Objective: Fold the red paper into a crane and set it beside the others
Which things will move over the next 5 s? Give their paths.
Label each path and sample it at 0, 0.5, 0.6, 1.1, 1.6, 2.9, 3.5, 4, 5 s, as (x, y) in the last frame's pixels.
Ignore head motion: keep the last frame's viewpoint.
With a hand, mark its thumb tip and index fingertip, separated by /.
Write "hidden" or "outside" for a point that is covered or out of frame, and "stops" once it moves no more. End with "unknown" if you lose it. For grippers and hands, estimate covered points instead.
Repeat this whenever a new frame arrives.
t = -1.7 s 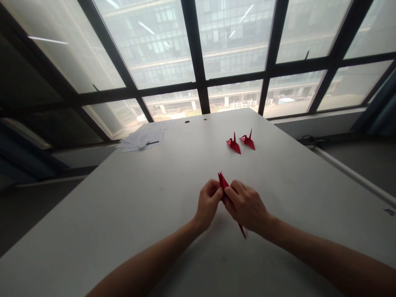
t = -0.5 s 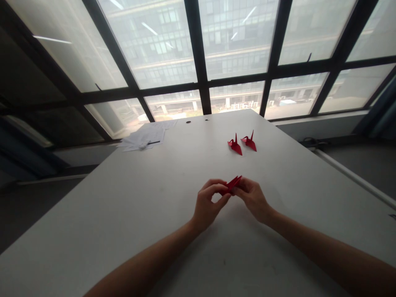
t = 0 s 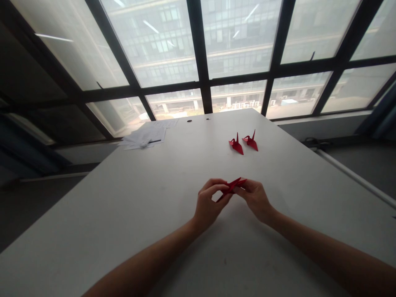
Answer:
red origami paper crane: (232, 187) (232, 190) (232, 191) (232, 188) (230, 185) (221, 180) stops
left hand: (232, 194)/(232, 190) (228, 190)/(225, 180) (230, 191)/(230, 186) (231, 189)/(231, 190) (231, 189)/(230, 190) (221, 181)/(222, 182) (225, 184)/(226, 184) (228, 187)/(228, 185) (229, 187)/(227, 186)

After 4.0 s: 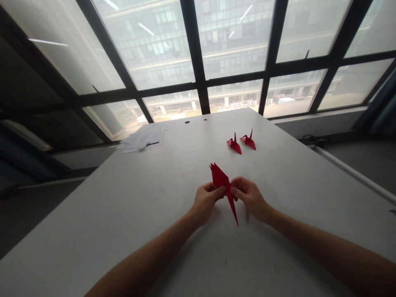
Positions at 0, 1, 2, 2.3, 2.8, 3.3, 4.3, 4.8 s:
red origami paper crane: (222, 182) (221, 181) (225, 186) (224, 184) (227, 189) (226, 187) stops
left hand: (226, 187)/(226, 185) (227, 187)/(225, 186) (228, 192)/(229, 195) (227, 190)/(229, 193) (231, 200)/(234, 203) (228, 191)/(229, 195) (227, 189)/(228, 192) (229, 191)/(232, 193)
right hand: (230, 189)/(230, 188) (232, 194)/(228, 193) (232, 185)/(234, 175) (234, 188)/(237, 188) (233, 192)/(237, 192) (234, 198)/(233, 199) (235, 191)/(236, 190) (233, 191)/(233, 192)

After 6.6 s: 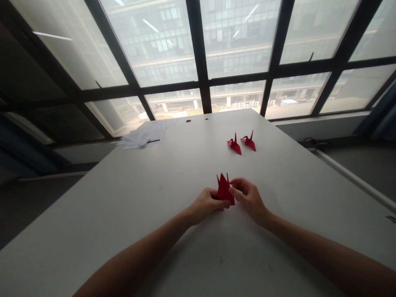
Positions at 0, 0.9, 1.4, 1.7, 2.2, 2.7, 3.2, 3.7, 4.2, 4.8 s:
red origami paper crane: (225, 191) (229, 197) (229, 200) (230, 204) (225, 195) (229, 196) (229, 193) stops
left hand: (231, 205)/(231, 205) (231, 195)/(228, 203) (228, 192)/(228, 199) (229, 193)/(227, 202) (223, 188)/(224, 193) (220, 187)/(220, 185) (222, 191)/(216, 190) (222, 193)/(222, 193) (224, 191)/(222, 192) (221, 184)/(222, 185)
right hand: (230, 188)/(229, 187) (230, 187)/(232, 194) (230, 189)/(235, 198) (229, 187)/(235, 196) (224, 195)/(224, 196) (227, 196)/(225, 197) (228, 194)/(226, 196) (227, 196)/(225, 194) (227, 196)/(226, 192) (228, 193)/(226, 190)

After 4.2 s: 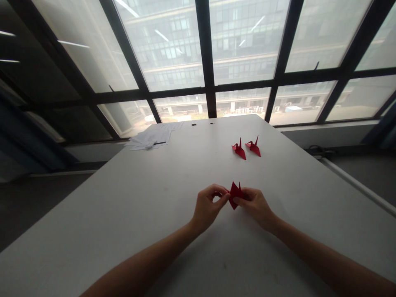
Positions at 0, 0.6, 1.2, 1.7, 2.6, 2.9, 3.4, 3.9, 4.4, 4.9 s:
red origami paper crane: (235, 196) (236, 195) (236, 195) (236, 195) (231, 194) (231, 194) (229, 188) (228, 191) (229, 189) (234, 188)
left hand: (230, 195)/(228, 195) (227, 187)/(228, 189) (229, 188)/(231, 192) (231, 195)/(232, 195) (228, 192)/(227, 194) (229, 191)/(230, 191) (231, 194)/(226, 179) (225, 191)/(223, 179) (226, 191)/(225, 191) (231, 202)/(236, 202)
right hand: (233, 200)/(231, 196) (233, 197)/(231, 194) (233, 196)/(231, 194) (232, 198)/(232, 197) (233, 194)/(233, 198) (234, 192)/(233, 198) (234, 193)/(233, 195) (232, 196)/(232, 197) (233, 195)/(231, 193) (240, 189)/(237, 187)

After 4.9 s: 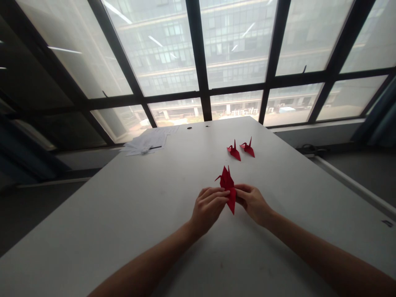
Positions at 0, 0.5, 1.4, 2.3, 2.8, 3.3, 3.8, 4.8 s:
red origami paper crane: (228, 189) (226, 184) (224, 191) (225, 192) (226, 191) (228, 194) (227, 195) (225, 196)
left hand: (227, 203)/(231, 203) (209, 182)/(219, 183) (226, 195)/(225, 190) (225, 194)/(224, 190) (225, 195)/(219, 186) (226, 194)/(226, 192) (228, 196)/(227, 194) (225, 197)/(226, 194)
right hand: (234, 190)/(232, 188) (232, 191)/(231, 189) (230, 193)/(227, 191) (229, 194)/(228, 191) (231, 194)/(234, 188) (233, 192)/(231, 187) (231, 194)/(228, 191) (232, 194)/(227, 196)

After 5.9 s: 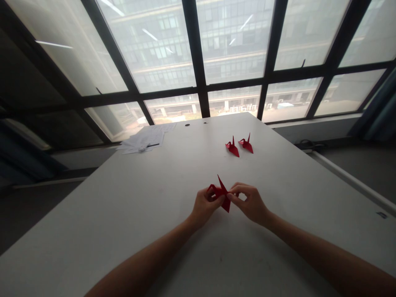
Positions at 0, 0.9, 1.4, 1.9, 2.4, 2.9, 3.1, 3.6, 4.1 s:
red origami paper crane: (223, 196) (224, 192) (224, 191) (225, 193) (226, 194) (226, 193) (228, 193) (231, 192) (248, 171)
left hand: (226, 196)/(224, 194) (224, 193)/(222, 191) (224, 192)/(223, 190) (226, 194)/(226, 191) (225, 190)/(224, 193) (222, 189)/(224, 192) (226, 191)/(226, 190) (229, 198)/(221, 176) (222, 195)/(218, 176)
right hand: (228, 194)/(229, 199) (228, 191)/(228, 191) (229, 190)/(228, 191) (228, 190)/(227, 192) (229, 188)/(228, 191) (229, 187)/(228, 188) (232, 182)/(229, 178) (234, 183)/(235, 186) (252, 163)/(252, 164)

